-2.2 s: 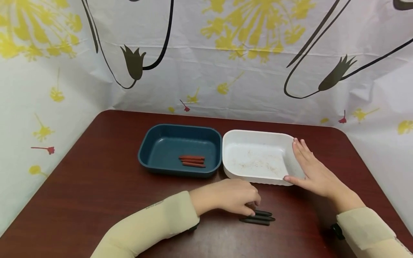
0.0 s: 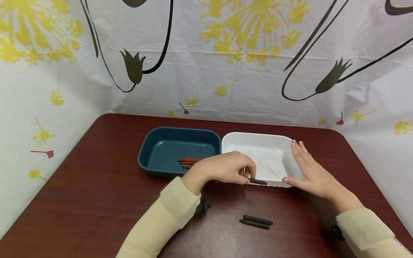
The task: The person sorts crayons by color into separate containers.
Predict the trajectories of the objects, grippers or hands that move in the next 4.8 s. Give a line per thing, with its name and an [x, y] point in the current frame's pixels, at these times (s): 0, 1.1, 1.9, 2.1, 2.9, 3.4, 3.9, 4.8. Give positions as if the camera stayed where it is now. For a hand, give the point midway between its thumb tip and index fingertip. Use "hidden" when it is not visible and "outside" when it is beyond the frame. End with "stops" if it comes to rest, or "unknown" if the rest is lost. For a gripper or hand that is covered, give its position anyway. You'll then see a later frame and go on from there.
black crayon: [256, 181] [246, 166] hidden hidden [245, 166] stops
left hand: [255, 181] [249, 161] [256, 174] [258, 179] [264, 220] [260, 222] [258, 223] [253, 213]

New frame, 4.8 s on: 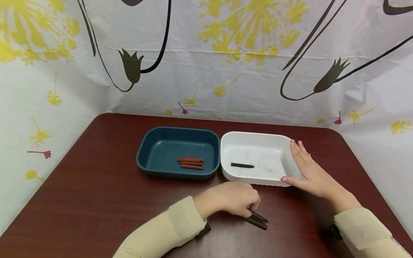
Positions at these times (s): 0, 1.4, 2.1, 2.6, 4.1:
black crayon: [257, 216] [251, 167] [249, 167] [247, 171] [245, 170]
left hand: [252, 212] [251, 168] [248, 168] [249, 167] [268, 214]

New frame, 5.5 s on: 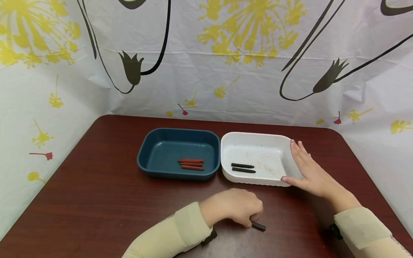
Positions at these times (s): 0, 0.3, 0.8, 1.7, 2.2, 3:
black crayon: [256, 225] [257, 219] [257, 201] [248, 164] [248, 164] [247, 169]
left hand: [251, 224] [253, 219] [254, 202] [249, 167] stops

